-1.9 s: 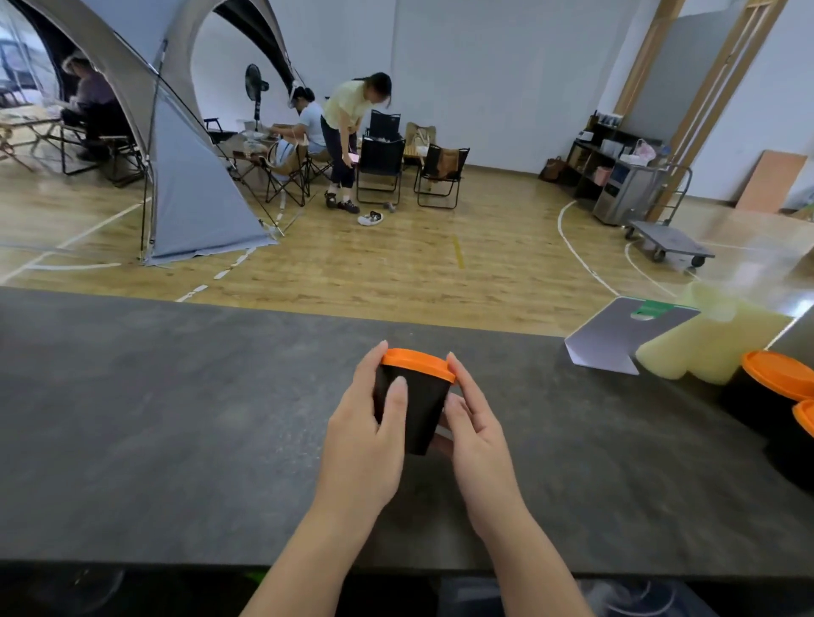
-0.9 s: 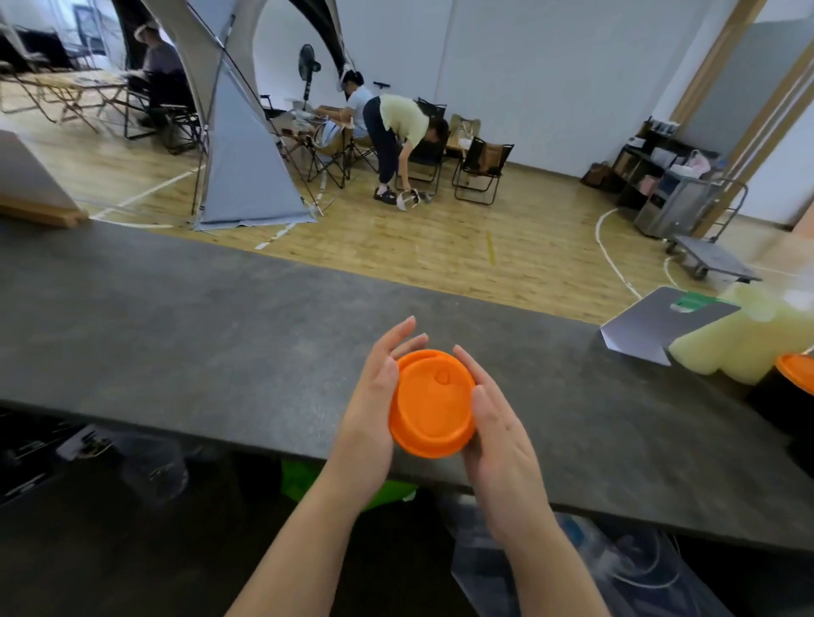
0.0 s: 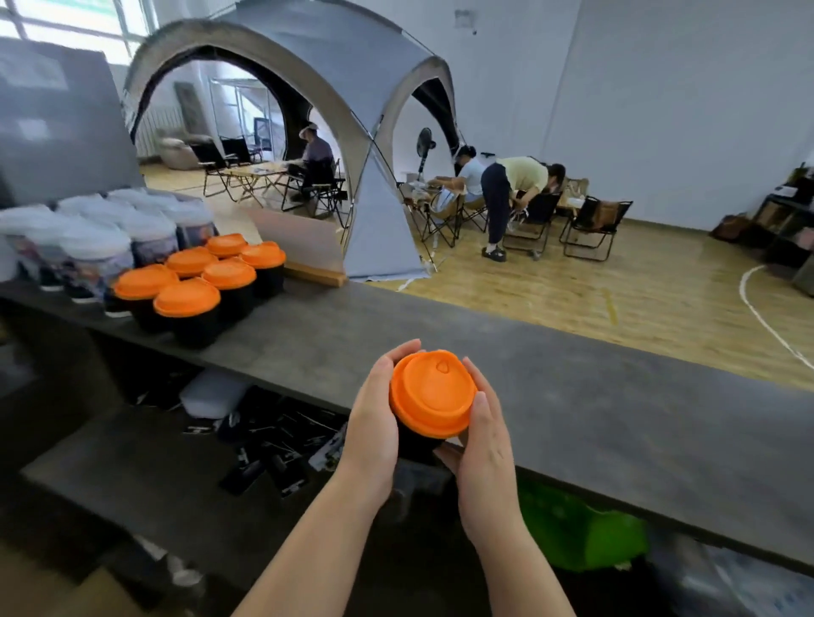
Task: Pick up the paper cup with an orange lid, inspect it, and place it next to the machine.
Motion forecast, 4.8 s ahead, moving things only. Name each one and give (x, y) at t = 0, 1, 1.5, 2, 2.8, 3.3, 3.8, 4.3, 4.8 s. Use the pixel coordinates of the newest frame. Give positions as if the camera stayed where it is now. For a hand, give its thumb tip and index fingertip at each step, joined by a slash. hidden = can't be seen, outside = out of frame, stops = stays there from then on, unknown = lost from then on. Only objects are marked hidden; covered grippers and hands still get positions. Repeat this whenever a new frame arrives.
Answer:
black paper cup with orange lid: (431, 405) (292, 283) (300, 269) (280, 262) hidden hidden hidden hidden hidden
black paper cup with orange lid: outside outside outside outside outside outside outside outside (753, 458)
left hand: (393, 355)/(424, 344) (266, 287)/(282, 281) (279, 268)/(288, 273) (243, 296)/(263, 299) (560, 449)/(589, 454) outside outside outside (721, 410)/(733, 446)
right hand: (474, 387)/(458, 358) (315, 281)/(315, 273) (314, 271)/(325, 268) (321, 281)/(330, 283) outside/(799, 594) outside outside outside outside/(775, 448)

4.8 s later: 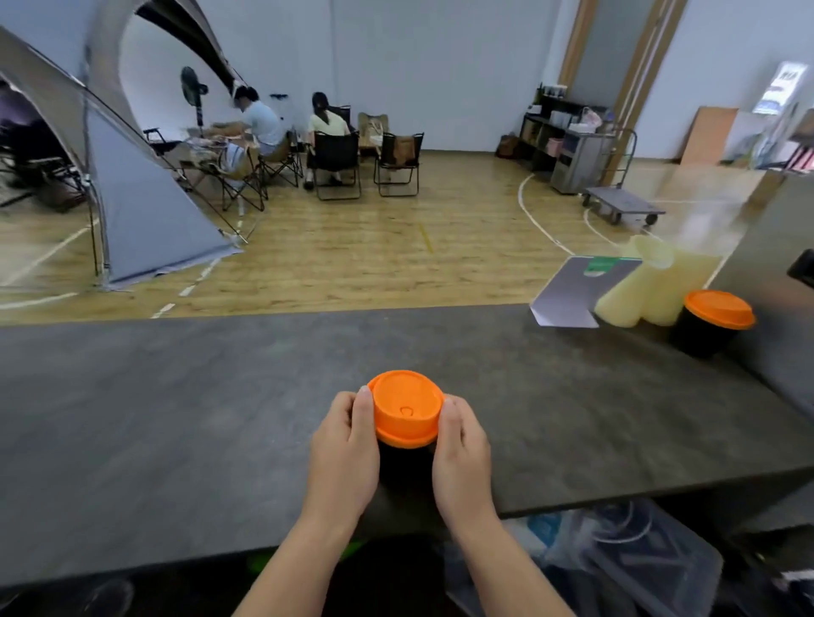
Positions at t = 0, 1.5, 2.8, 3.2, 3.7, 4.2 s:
black paper cup with orange lid: (406, 422) (386, 437) (375, 433) (371, 436) (357, 443) (377, 411)
left hand: (360, 388)/(381, 421) (344, 383)/(386, 386) (341, 393)/(369, 379) (333, 412)/(356, 386) (309, 388)/(337, 367) (339, 403)/(333, 353)
right hand: (449, 399)/(421, 405) (399, 414)/(401, 372) (408, 407)/(386, 385) (406, 413)/(386, 385) (362, 441)/(384, 382) (405, 381)/(376, 384)

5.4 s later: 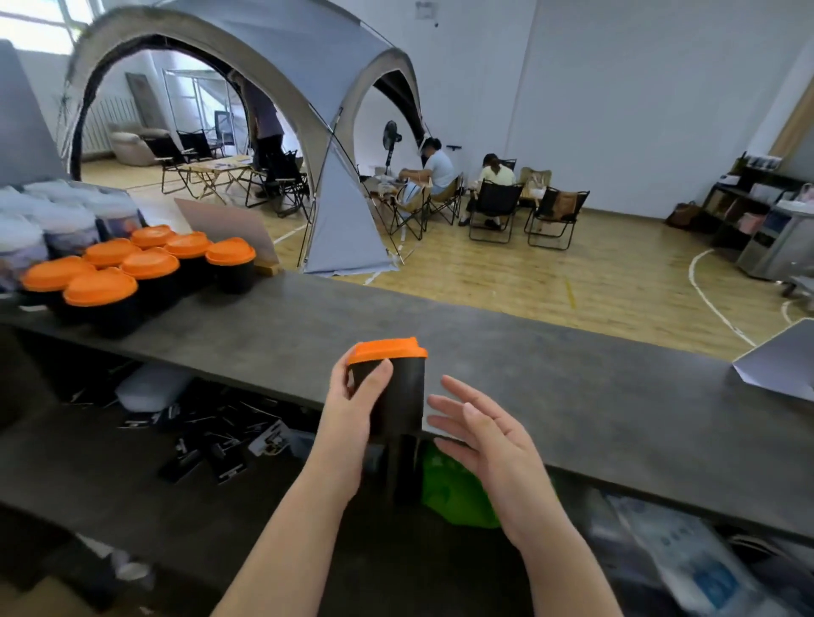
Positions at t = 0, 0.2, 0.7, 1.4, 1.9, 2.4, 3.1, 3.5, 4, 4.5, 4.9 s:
black paper cup with orange lid: (389, 384) (306, 388) (194, 366) (210, 294) (210, 299) (215, 291) (215, 291) hidden hidden hidden hidden
left hand: (397, 360)/(374, 342) (303, 396)/(266, 334) (136, 345)/(130, 326) (190, 289)/(178, 271) (198, 301)/(174, 281) (170, 346)/(177, 325) (398, 454)/(417, 440) outside outside outside outside
right hand: (464, 406)/(442, 383) (331, 411)/(331, 375) (181, 371)/(191, 338) (211, 285)/(216, 271) (208, 295)/(216, 274) (214, 312)/(225, 300) (507, 546)/(506, 511) outside outside outside outside

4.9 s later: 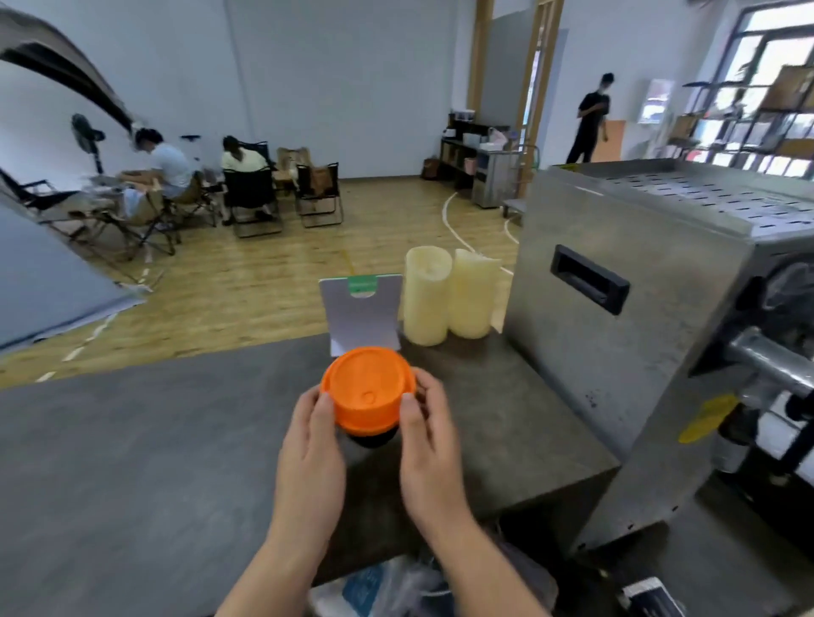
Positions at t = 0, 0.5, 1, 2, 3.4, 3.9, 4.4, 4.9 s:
black paper cup with orange lid: (369, 397) (47, 561) (10, 578) (1, 572) outside outside outside outside
left hand: (320, 386)/(347, 386) outside/(5, 498) outside outside outside outside outside outside
right hand: (405, 393)/(397, 375) (109, 517)/(101, 479) (47, 542)/(53, 489) (33, 522)/(43, 471) (8, 540)/(38, 490) outside/(20, 488) outside outside

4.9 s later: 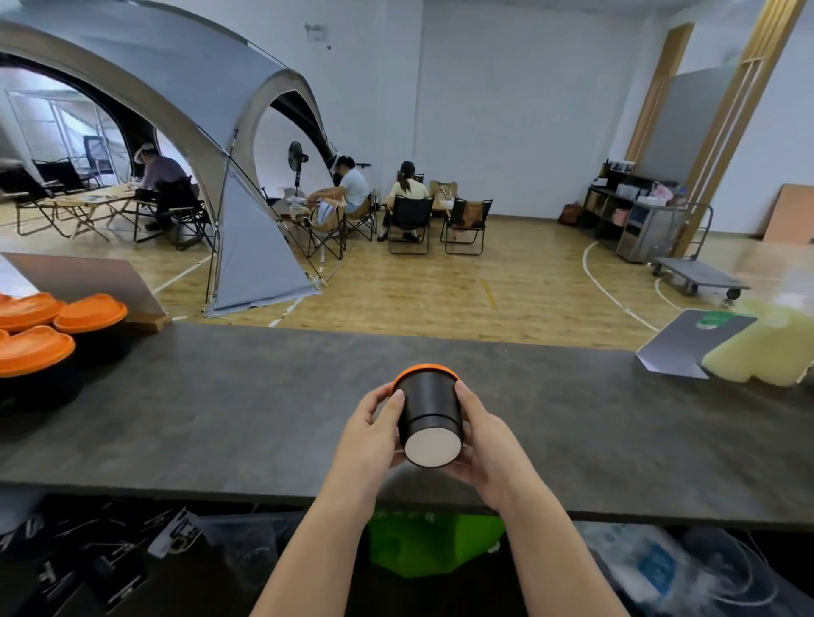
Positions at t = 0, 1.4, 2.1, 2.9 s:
black paper cup with orange lid: (429, 415) (402, 385) (305, 377) outside
left hand: (399, 391)/(403, 382) (377, 366)/(417, 384) (294, 361)/(297, 356) outside
right hand: (452, 382)/(433, 404) (450, 392)/(443, 372) (325, 383)/(321, 364) outside/(0, 395)

